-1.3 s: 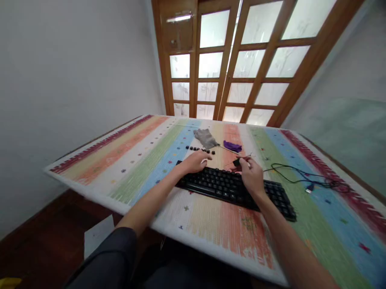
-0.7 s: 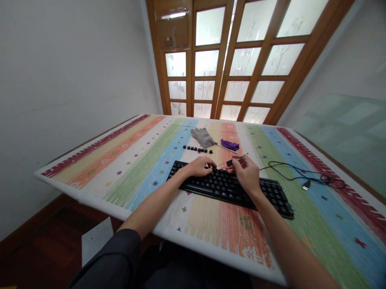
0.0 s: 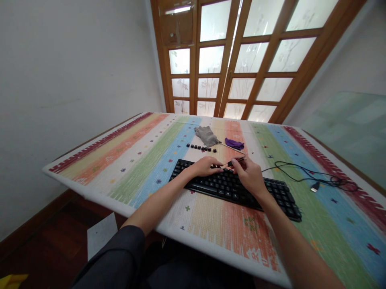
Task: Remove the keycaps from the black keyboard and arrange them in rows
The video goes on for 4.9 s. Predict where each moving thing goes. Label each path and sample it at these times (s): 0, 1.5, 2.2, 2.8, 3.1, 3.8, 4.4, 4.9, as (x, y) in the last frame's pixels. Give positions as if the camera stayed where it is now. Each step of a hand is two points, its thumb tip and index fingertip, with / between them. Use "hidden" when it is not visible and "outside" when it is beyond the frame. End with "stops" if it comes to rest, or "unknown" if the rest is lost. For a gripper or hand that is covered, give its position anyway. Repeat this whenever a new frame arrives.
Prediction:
black wire keycap puller: (231, 163) (224, 160) (228, 157) (240, 155) (239, 156) (240, 156) (244, 155) (247, 155)
black keycap: hidden hidden (222, 166) (228, 157) (228, 157) (229, 156) (219, 150) (216, 149)
left hand: (223, 171)/(225, 168) (221, 172)/(220, 169) (221, 168)/(221, 168) (232, 162)/(231, 155) (233, 158)/(232, 154) (237, 162)/(236, 154) (230, 155)/(229, 153) (217, 148)/(221, 147)
right hand: (232, 160)/(232, 162) (221, 158)/(223, 162) (226, 148)/(229, 156) (246, 150)/(244, 153) (246, 152)/(244, 154) (247, 154)/(245, 153) (252, 152)/(249, 156) (255, 151)/(252, 155)

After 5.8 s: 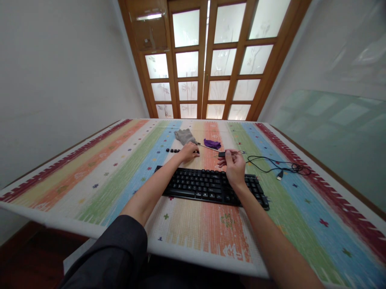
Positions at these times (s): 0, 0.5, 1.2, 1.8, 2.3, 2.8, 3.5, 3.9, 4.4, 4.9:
black wire keycap puller: (221, 154) (216, 160) (210, 164) (205, 165) (206, 161) (211, 160) (213, 160) (213, 158) (219, 159) (219, 167)
black keycap: hidden hidden hidden hidden hidden hidden (200, 164) (200, 162) (203, 150) (201, 152)
left hand: (199, 156)/(198, 154) (199, 155)/(198, 153) (202, 156)/(204, 154) (201, 172)/(206, 170) (204, 173)/(206, 170) (206, 173)/(206, 171) (205, 168)/(206, 165) (203, 163)/(205, 162) (202, 152)/(207, 151) (202, 155)/(204, 154)
right hand: (227, 150)/(227, 153) (217, 156)/(217, 159) (208, 161)/(209, 165) (204, 163)/(205, 166) (204, 156)/(208, 161) (209, 152)/(212, 160) (215, 155)/(216, 157) (217, 153)/(218, 157) (223, 154)/(223, 157) (222, 171)/(220, 167)

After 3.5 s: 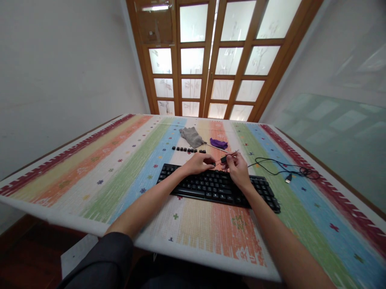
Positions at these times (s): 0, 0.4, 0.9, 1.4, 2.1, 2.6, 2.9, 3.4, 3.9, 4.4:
black wire keycap puller: (224, 160) (224, 159) (232, 159) (235, 167) (243, 154) (241, 164) (241, 151) (232, 151) (226, 161) (223, 164)
black keycap: (213, 164) (212, 162) (213, 149) (210, 151) stops
left hand: (214, 168)/(215, 165) (212, 163)/(214, 162) (210, 151)/(215, 150) (209, 154)/(211, 153) (207, 154)/(208, 151) (208, 154)/(210, 151) (208, 154)/(211, 153) (209, 157)/(214, 158) (210, 164)/(215, 167) (212, 167)/(216, 170)
right hand: (228, 155)/(227, 157) (229, 154)/(228, 157) (238, 155)/(235, 157) (238, 172)/(235, 168) (246, 156)/(245, 151) (244, 165)/(245, 162) (243, 150)/(243, 147) (233, 146)/(232, 149) (222, 160)/(225, 163) (221, 165)/(222, 167)

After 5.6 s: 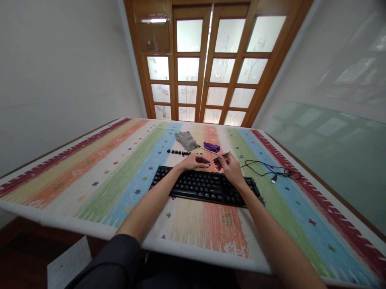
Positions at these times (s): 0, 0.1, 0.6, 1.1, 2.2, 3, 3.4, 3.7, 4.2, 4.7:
black wire keycap puller: (217, 161) (218, 161) (220, 159) (222, 159) (231, 158) (224, 166) (217, 167) (219, 165) (219, 165) (223, 164)
black keycap: (208, 164) (208, 163) (209, 158) (207, 156) (204, 156) stops
left hand: (210, 169)/(210, 164) (210, 167)/(209, 164) (209, 158)/(208, 157) (215, 160)/(212, 159) (205, 158)/(205, 157) (206, 161)/(208, 161) (207, 174)/(211, 175) (210, 174)/(212, 174) (211, 175)/(214, 171) (211, 173)/(213, 171)
right hand: (219, 155)/(219, 159) (221, 156)/(221, 160) (223, 156)/(222, 158) (226, 156)/(224, 159) (232, 156)/(230, 159) (224, 160)/(224, 166) (214, 166)/(216, 170) (217, 162)/(220, 166) (217, 163)/(218, 166) (222, 157)/(225, 164)

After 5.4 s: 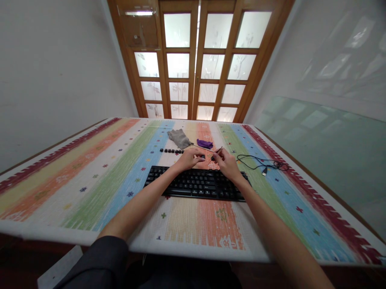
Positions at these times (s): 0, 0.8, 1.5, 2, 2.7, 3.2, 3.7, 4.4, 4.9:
black wire keycap puller: (213, 157) (217, 160) (219, 163) (218, 164) (212, 160) (215, 159) (216, 157) (218, 155) (221, 157)
black keycap: hidden hidden hidden hidden hidden hidden (210, 163) (206, 160) (205, 152)
left hand: (204, 160)/(206, 157) (201, 155)/(202, 154) (201, 155)/(201, 153) (201, 154)/(204, 152) (206, 170)/(208, 172) (211, 170)/(211, 167) (212, 167)/(209, 165) (208, 164)/(209, 161) (204, 155)/(208, 153)
right hand: (213, 153)/(214, 157) (216, 158)/(217, 161) (218, 159)/(220, 163) (218, 160)/(219, 163) (210, 159)/(210, 161) (213, 154)/(213, 158) (214, 150)/(216, 155) (219, 148)/(219, 153) (221, 150)/(222, 155)

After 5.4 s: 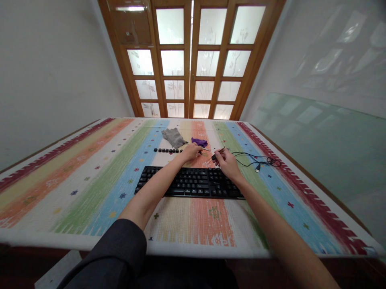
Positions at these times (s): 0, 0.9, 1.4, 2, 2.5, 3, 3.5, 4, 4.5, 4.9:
black wire keycap puller: (214, 157) (211, 159) (201, 161) (158, 163) (150, 160) (145, 161) (146, 161) (146, 159) (153, 158) (153, 158)
left hand: (199, 154)/(202, 153) (198, 153)/(201, 150) (180, 151)/(186, 146) (145, 164)/(151, 162) (137, 171)/(148, 166) (141, 174)/(149, 170) (142, 172)/(150, 165) (142, 173)/(150, 164) (145, 172)/(150, 165) (149, 169)/(150, 160)
right hand: (216, 151)/(216, 155) (212, 153)/(212, 157) (201, 156)/(203, 158) (156, 163)/(157, 164) (146, 161)/(148, 163) (140, 164)/(140, 165) (143, 157)/(146, 160) (143, 156)/(144, 158) (151, 154)/(150, 156) (152, 154)/(154, 156)

